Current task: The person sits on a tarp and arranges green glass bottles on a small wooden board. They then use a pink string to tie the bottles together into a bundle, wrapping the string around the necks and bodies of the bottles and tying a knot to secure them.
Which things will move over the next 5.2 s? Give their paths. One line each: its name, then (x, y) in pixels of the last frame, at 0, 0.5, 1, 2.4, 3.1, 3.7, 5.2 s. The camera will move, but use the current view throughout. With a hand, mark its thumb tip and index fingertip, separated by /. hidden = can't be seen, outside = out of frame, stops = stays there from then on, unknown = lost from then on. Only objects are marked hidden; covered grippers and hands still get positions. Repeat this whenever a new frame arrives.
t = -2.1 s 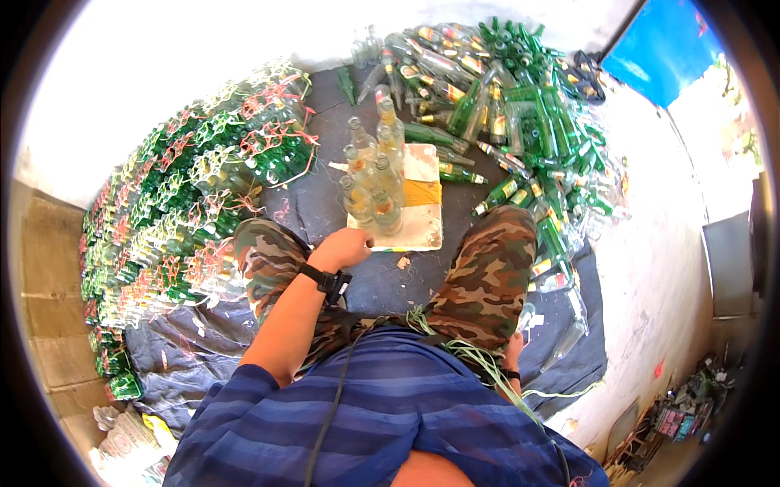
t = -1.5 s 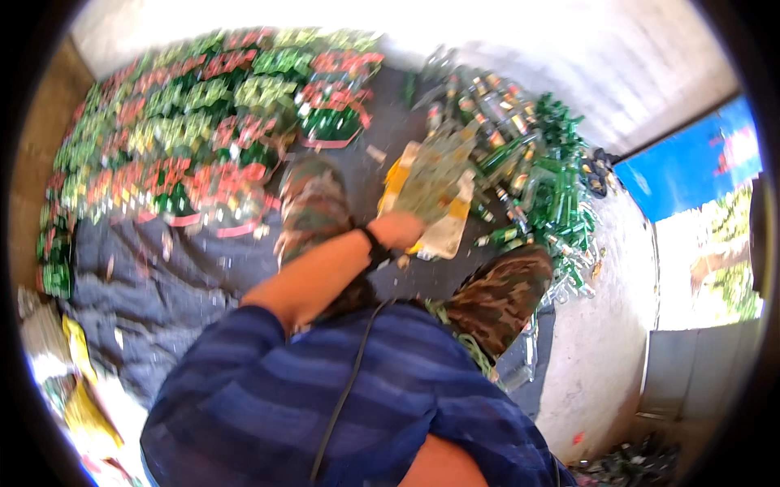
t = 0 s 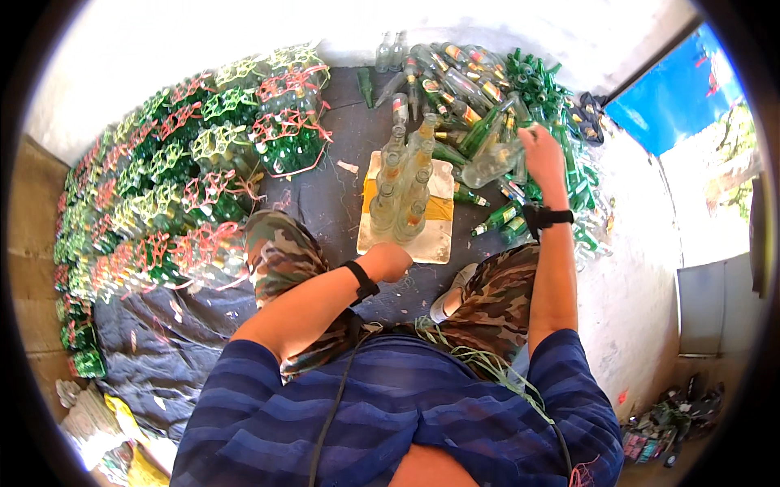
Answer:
clear glass bottle: (492, 163) (457, 166) (449, 164) (443, 160) stops
left hand: (394, 270)/(399, 268) (400, 277)/(404, 274) (399, 279)/(403, 276) (403, 277)/(405, 275) (403, 276)/(408, 275) (407, 275)/(411, 274) (386, 284)/(390, 277)
right hand: (524, 130)/(529, 136) (474, 135)/(485, 137) (458, 137)/(470, 138) (446, 148)/(458, 137) (476, 155)/(479, 149) (585, 219)/(581, 221) (468, 368)/(470, 365)

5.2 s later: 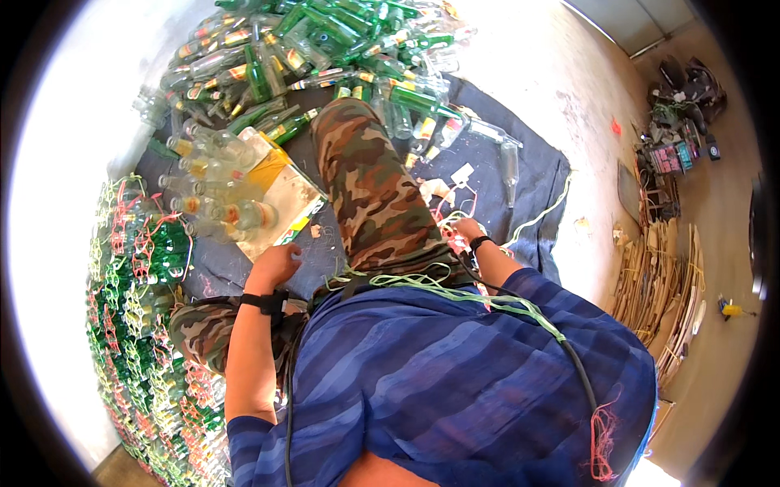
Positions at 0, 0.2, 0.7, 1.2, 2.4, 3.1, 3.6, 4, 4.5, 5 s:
clear glass bottle: (509, 168) (509, 168) (509, 168) (513, 165) (515, 162) (515, 130) (486, 167) (469, 183) (484, 187) (482, 195)
left hand: (299, 263)/(298, 254) (302, 261)/(302, 253) (303, 265)/(300, 258) (302, 272)/(297, 273) (303, 267)/(299, 268) (307, 266)/(304, 260) (310, 253)/(308, 246) (309, 251)/(310, 244) (309, 253)/(310, 243) (301, 248)/(302, 238)
right hand: (457, 235)/(457, 232) (462, 229)/(463, 230) (499, 219)/(498, 222) (507, 211)/(513, 207) (503, 188)/(497, 195) (522, 133)/(529, 139) (501, 157)/(508, 162) (487, 176)/(496, 182) (507, 185)/(510, 190) (507, 185)/(509, 189)

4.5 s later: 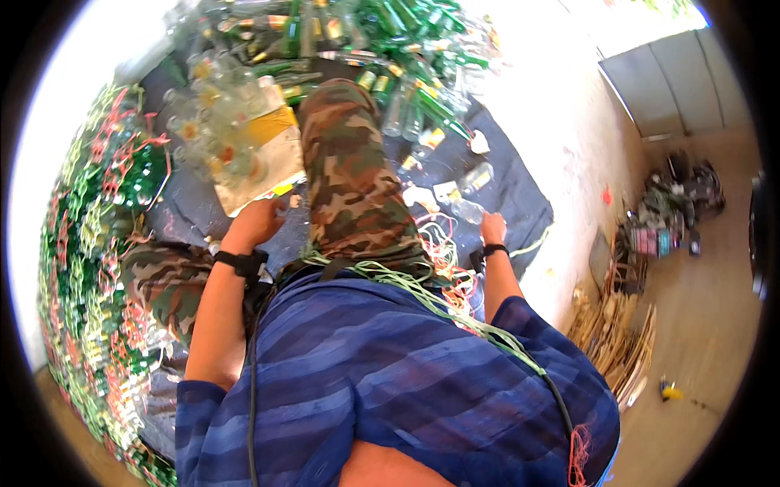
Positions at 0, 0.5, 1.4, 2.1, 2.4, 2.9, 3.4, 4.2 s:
clear glass bottle: (468, 212) (467, 217) (464, 107) (281, 99) (265, 102) (252, 107) stops
left hand: (283, 221)/(286, 211) (277, 213)/(281, 203) (259, 217)/(258, 211) (265, 215)/(266, 208) (272, 211)/(276, 201) stops
right hand: (488, 218)/(489, 222) (488, 218)/(488, 222) (510, 99)/(517, 107) (283, 62)/(303, 59) (264, 69)/(282, 65) (249, 83)/(264, 71) (246, 87)/(257, 73) (253, 90)/(263, 82)

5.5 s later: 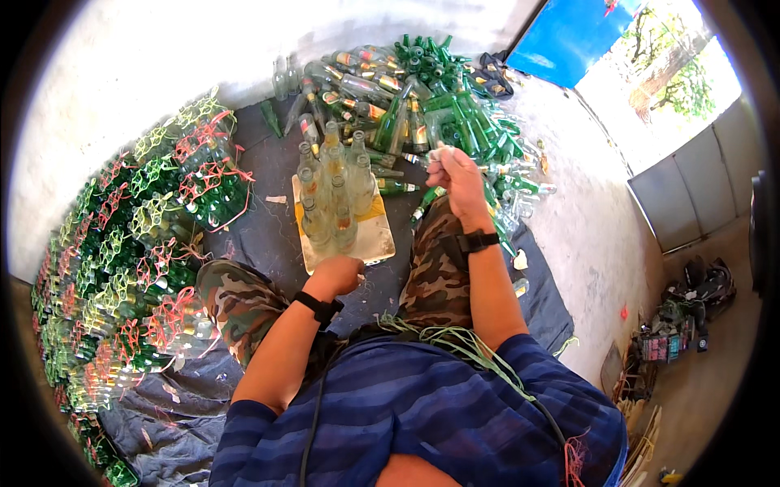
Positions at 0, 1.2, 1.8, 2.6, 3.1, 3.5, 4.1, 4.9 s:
left hand: (359, 280)/(357, 274) (356, 289)/(356, 281) (355, 289)/(357, 283) (353, 292)/(353, 289) (354, 287)/(357, 281) (359, 281)/(359, 277) stops
right hand: (446, 152)/(434, 155) (461, 327)/(458, 329) (464, 320)/(460, 323) (468, 306)/(462, 310) (479, 308)/(472, 312) (489, 306)/(479, 308) (494, 275)/(499, 279) (534, 208)/(534, 213)

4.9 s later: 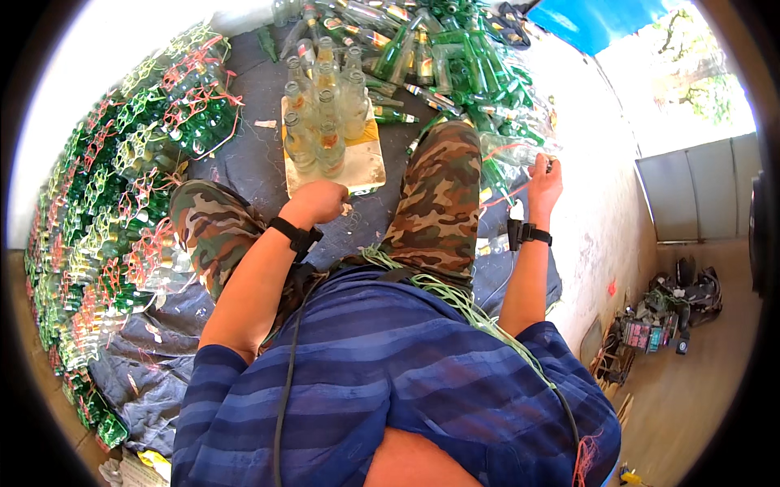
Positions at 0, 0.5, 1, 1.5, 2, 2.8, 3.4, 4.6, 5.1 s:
clear glass bottle: (509, 152) (489, 90) (407, 122) (382, 131) (373, 132) (364, 128) (359, 127) (355, 132) (355, 132)
pink string: (512, 185) (503, 108) (406, 130) (367, 150) (358, 150) (355, 148) (350, 151) (390, 168) (433, 120)
left hand: (336, 206)/(341, 201) (339, 206)/(341, 198) (343, 207)/(343, 200) (343, 206)/(342, 199) (346, 209)/(343, 199) (343, 206)/(344, 199) (338, 205)/(344, 199) (373, 166)/(370, 131) (369, 154)/(371, 155)
right hand: (541, 156)/(540, 161) (543, 105)/(540, 104) (451, 94)/(451, 94) (394, 114)/(399, 110) (382, 116)/(392, 111) (366, 113)/(374, 106) (362, 119)/(366, 105) (381, 153)/(383, 149) (491, 105)/(493, 107)

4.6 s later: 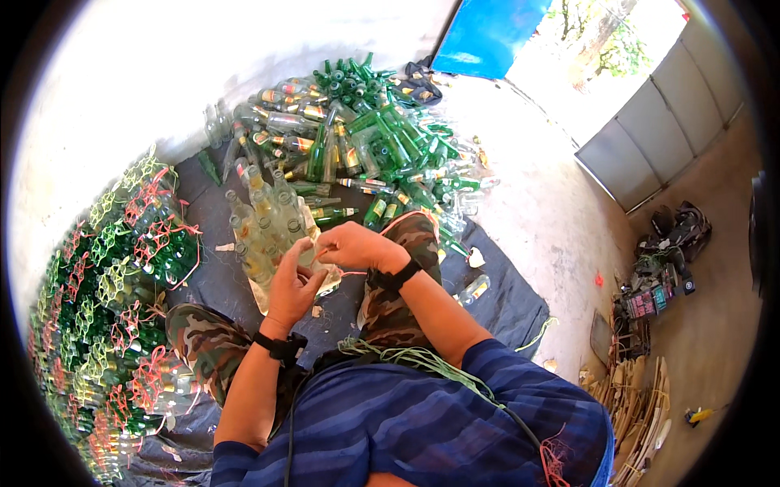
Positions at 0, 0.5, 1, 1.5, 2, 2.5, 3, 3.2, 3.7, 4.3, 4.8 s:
pink string: (335, 269) (360, 215) (377, 214) (341, 284) (337, 294) (311, 290) (298, 278) (281, 267) (297, 271) (321, 303) (287, 321)
left hand: (321, 271)/(309, 243) (314, 262)/(317, 261) (319, 302)/(327, 297) (333, 298)/(337, 279) (317, 291)/(324, 282) (297, 291)/(307, 295) (231, 289)/(245, 297) (192, 288)/(208, 291) (195, 297)/(199, 288) (182, 297)/(180, 288) (191, 305)/(188, 292)
right hand: (324, 259)/(325, 254) (407, 181)/(410, 182) (415, 151)/(410, 148) (349, 274)/(328, 251) (325, 312)/(315, 309) (333, 303)/(325, 301) (366, 268)/(359, 268) (383, 245)/(372, 246) (435, 239)/(427, 238) (496, 172)/(493, 171) (472, 187)/(479, 181)

